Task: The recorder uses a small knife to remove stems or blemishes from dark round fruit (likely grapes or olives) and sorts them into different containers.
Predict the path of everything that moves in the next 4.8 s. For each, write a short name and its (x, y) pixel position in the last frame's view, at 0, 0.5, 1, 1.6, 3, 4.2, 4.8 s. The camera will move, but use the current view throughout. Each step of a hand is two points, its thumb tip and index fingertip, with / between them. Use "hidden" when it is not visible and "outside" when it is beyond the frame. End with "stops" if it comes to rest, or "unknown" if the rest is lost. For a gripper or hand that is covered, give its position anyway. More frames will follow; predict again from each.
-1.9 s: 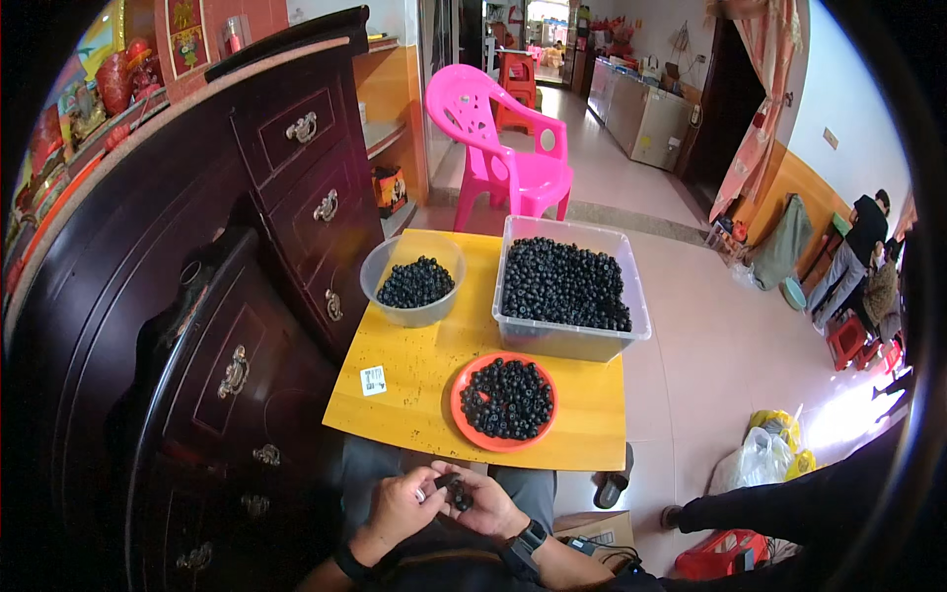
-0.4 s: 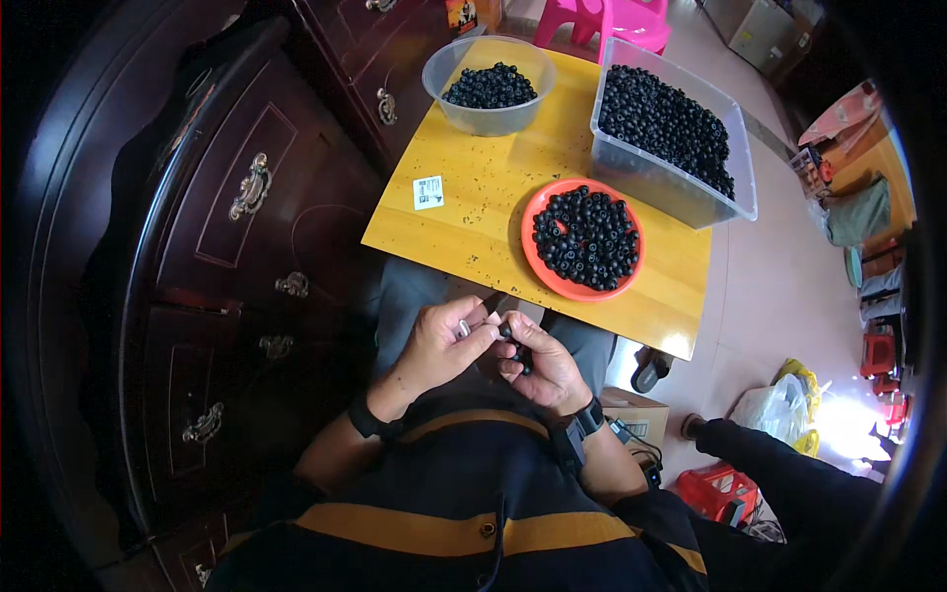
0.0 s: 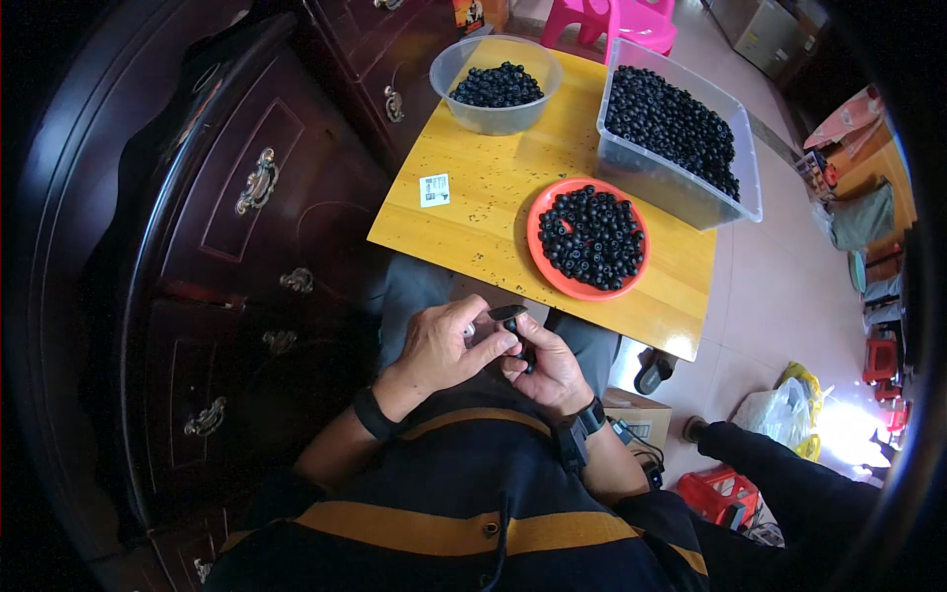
handful of small black round pieces: (524, 352) (521, 357) (523, 358) (522, 355) (504, 362) stops
left hand: (512, 336)/(485, 325) (513, 339)/(484, 328) (513, 335)/(483, 334) (502, 323)/(498, 323) (497, 342)/(482, 329) (492, 331)/(490, 326) (496, 333)/(493, 329)
right hand: (524, 316)/(513, 317) (517, 321)/(508, 320) (521, 317)/(515, 315) (520, 313)/(510, 317) (510, 318)/(487, 322) (504, 324)/(490, 323) (506, 325)/(498, 328)

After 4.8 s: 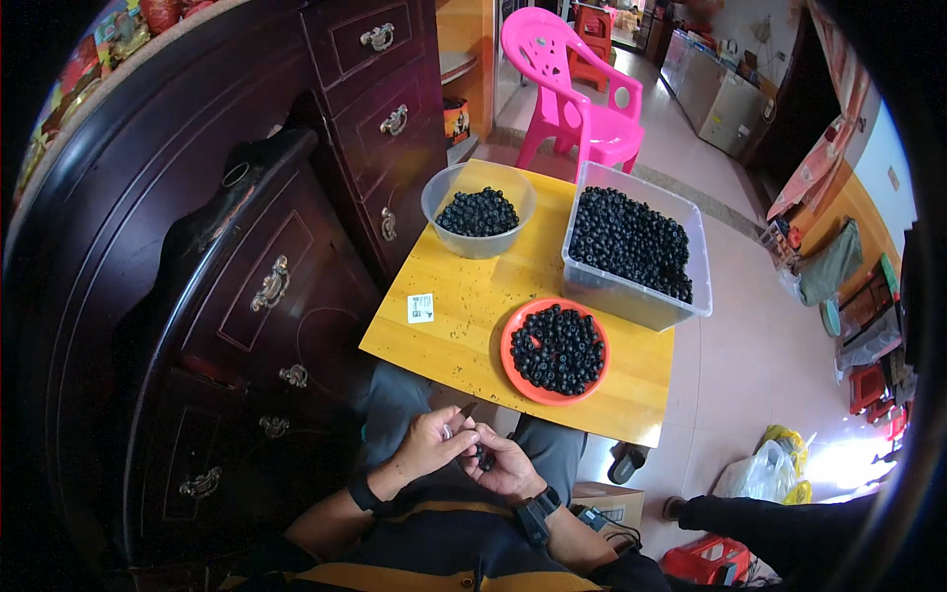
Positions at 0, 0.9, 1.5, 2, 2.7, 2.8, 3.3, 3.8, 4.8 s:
small knife: (460, 419) (460, 418) (464, 418) (462, 422) (463, 394) (443, 311) (471, 430) (472, 448) (456, 422)
handful of small black round pieces: (485, 459) (485, 457) (485, 451) (488, 456) (478, 454) (477, 455) (477, 459) (479, 459) (458, 443)
left hand: (473, 433)/(469, 430) (471, 433)/(456, 431) (474, 432)/(462, 430) (474, 433)/(462, 431) (461, 398)/(447, 389) (454, 337)/(445, 326) (468, 443)/(464, 428) (466, 457)/(463, 447) (458, 437)/(449, 429)
right hand: (482, 426)/(474, 429) (484, 425)/(476, 425) (485, 419)/(476, 421) (484, 424)/(477, 426) (478, 425)/(467, 427) (479, 425)/(466, 426) (482, 423)/(459, 426) (482, 424)/(456, 426) (459, 417)/(446, 415)

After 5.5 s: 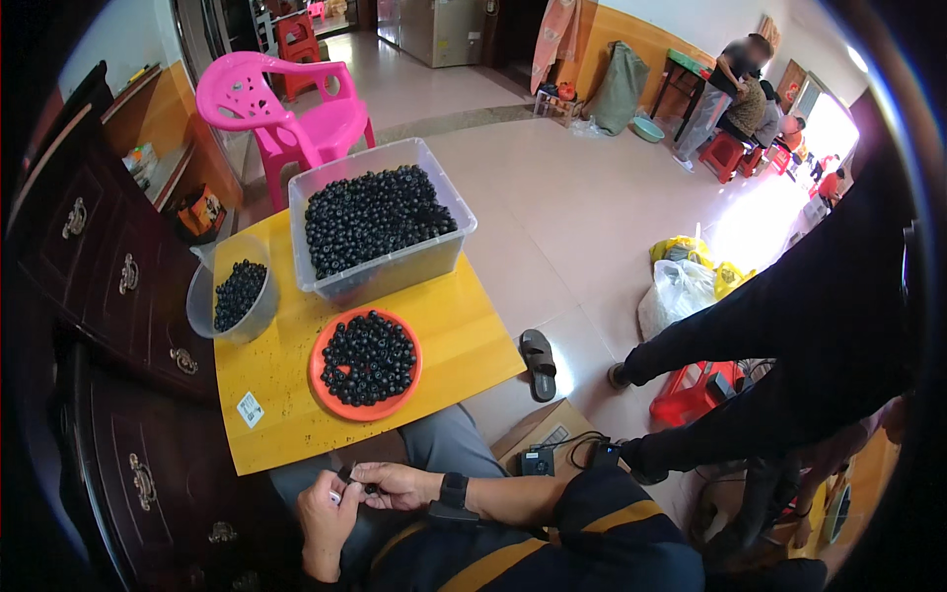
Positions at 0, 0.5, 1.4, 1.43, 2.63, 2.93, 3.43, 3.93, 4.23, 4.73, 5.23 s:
left hand: (357, 486)/(341, 488) (360, 479)/(350, 467) (367, 480)/(349, 478) (367, 479)/(349, 478) (342, 479)/(340, 483) (350, 479)/(341, 483) (344, 478)/(332, 479) (336, 480)/(323, 480) stops

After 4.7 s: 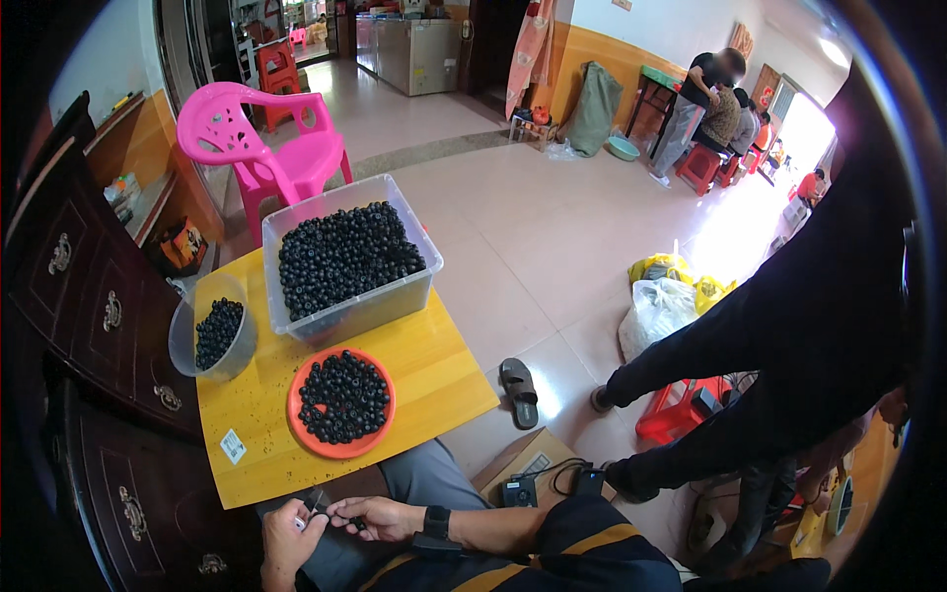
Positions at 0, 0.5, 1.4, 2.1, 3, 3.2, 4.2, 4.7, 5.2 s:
small knife: (309, 508) (312, 510) (244, 466) (269, 533) (269, 512) (275, 512) (296, 508) (297, 511) (308, 509)
handful of small black round pieces: (357, 524) (361, 517) (345, 528) (308, 544) (313, 527) (317, 523) (329, 517) stops
left hand: (321, 521)/(303, 522) (322, 520)/(305, 520) (260, 479)/(254, 485) (289, 541)/(282, 545) (286, 519)/(289, 524) (292, 518)/(292, 522) (316, 516)/(294, 508) (316, 518)/(295, 514) (318, 517)/(304, 530)
right hand: (338, 510)/(327, 513) (345, 497)/(337, 513) (335, 516)/(327, 520) (292, 527)/(289, 531) (299, 509)/(296, 515) (303, 505)/(302, 510) (313, 498)/(313, 501) (313, 502)/(307, 502) (318, 502)/(316, 501)

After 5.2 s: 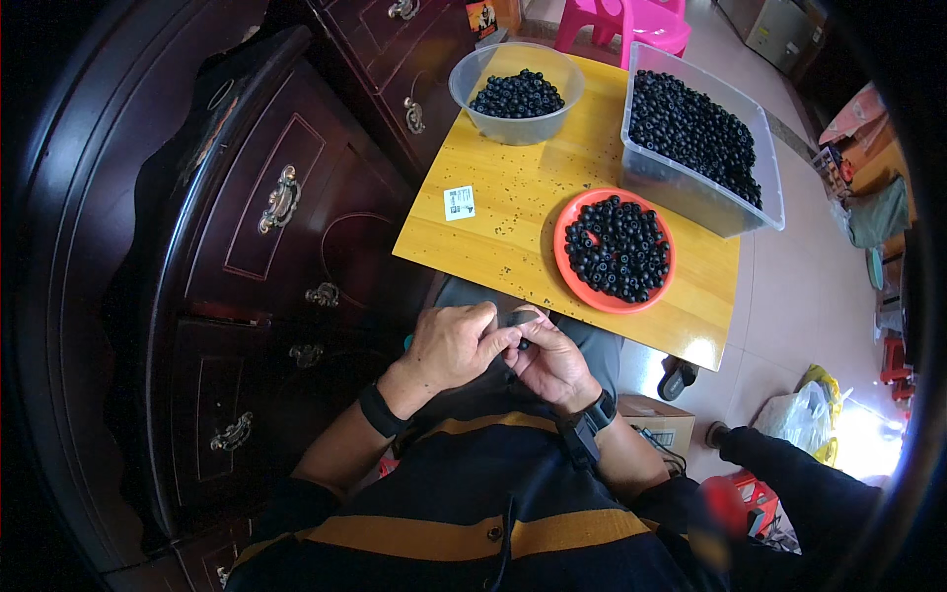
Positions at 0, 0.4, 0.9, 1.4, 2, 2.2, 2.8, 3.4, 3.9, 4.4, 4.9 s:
small knife: (512, 318) (502, 315) (502, 243) (517, 292) (518, 327) (515, 331) (496, 337) (479, 326) (481, 328) (483, 330) (499, 344)
handful of small black round pieces: (522, 343) (521, 343) (517, 342) (520, 337) (517, 348) (517, 352) (515, 363) stops
left hand: (518, 334)/(483, 332) (518, 336)/(498, 316) (497, 260)/(479, 252) (516, 311)/(512, 293) (514, 349)/(504, 331) (508, 350)/(497, 333) (504, 349)/(494, 344) (502, 343)/(508, 344) (505, 348)/(501, 349) (502, 348)/(497, 349) (513, 364)/(490, 342)
right hand: (524, 318)/(523, 316) (525, 313)/(518, 313) (523, 322)/(507, 319) (532, 317)/(509, 311) (517, 332)/(498, 327) (513, 337)/(495, 332) (521, 340)/(504, 336) (518, 341)/(508, 341) (521, 339)/(517, 341) stops

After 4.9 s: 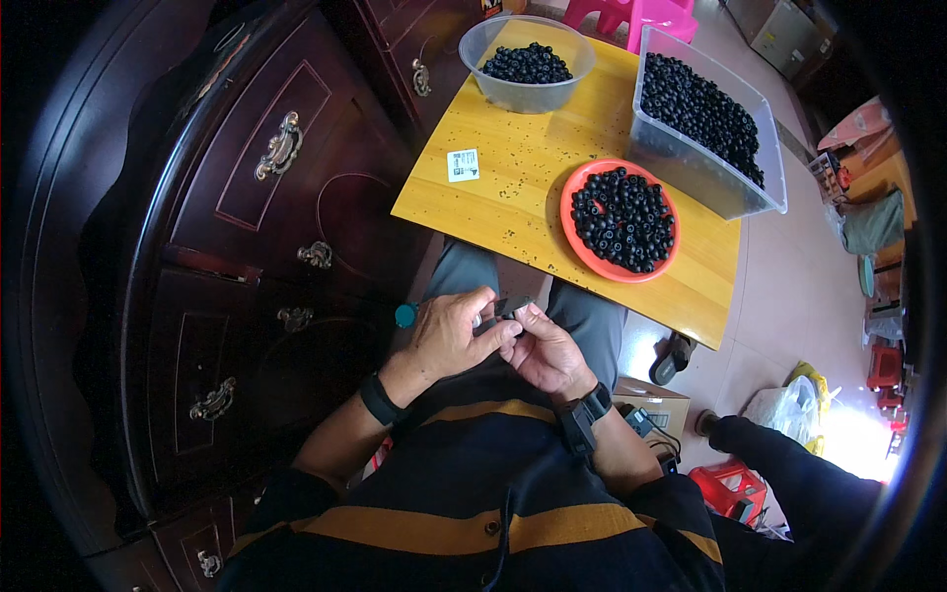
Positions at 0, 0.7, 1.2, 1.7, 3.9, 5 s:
small knife: (502, 309) (502, 301) (486, 153) (508, 286) (486, 299) (488, 299)
handful of small black round pieces: (518, 332) (520, 324) (511, 326) (509, 320) (501, 307) (501, 305)
left hand: (517, 330)/(491, 308) (514, 316)/(493, 309) (494, 180)/(475, 177) (510, 302)/(497, 289) (498, 317)/(473, 314) (498, 315)/(473, 320)
right hand: (523, 306)/(519, 309) (523, 299)/(517, 299) (519, 300)/(502, 300) (527, 288)/(497, 292) (514, 297)/(504, 298) (513, 298)/(505, 297)

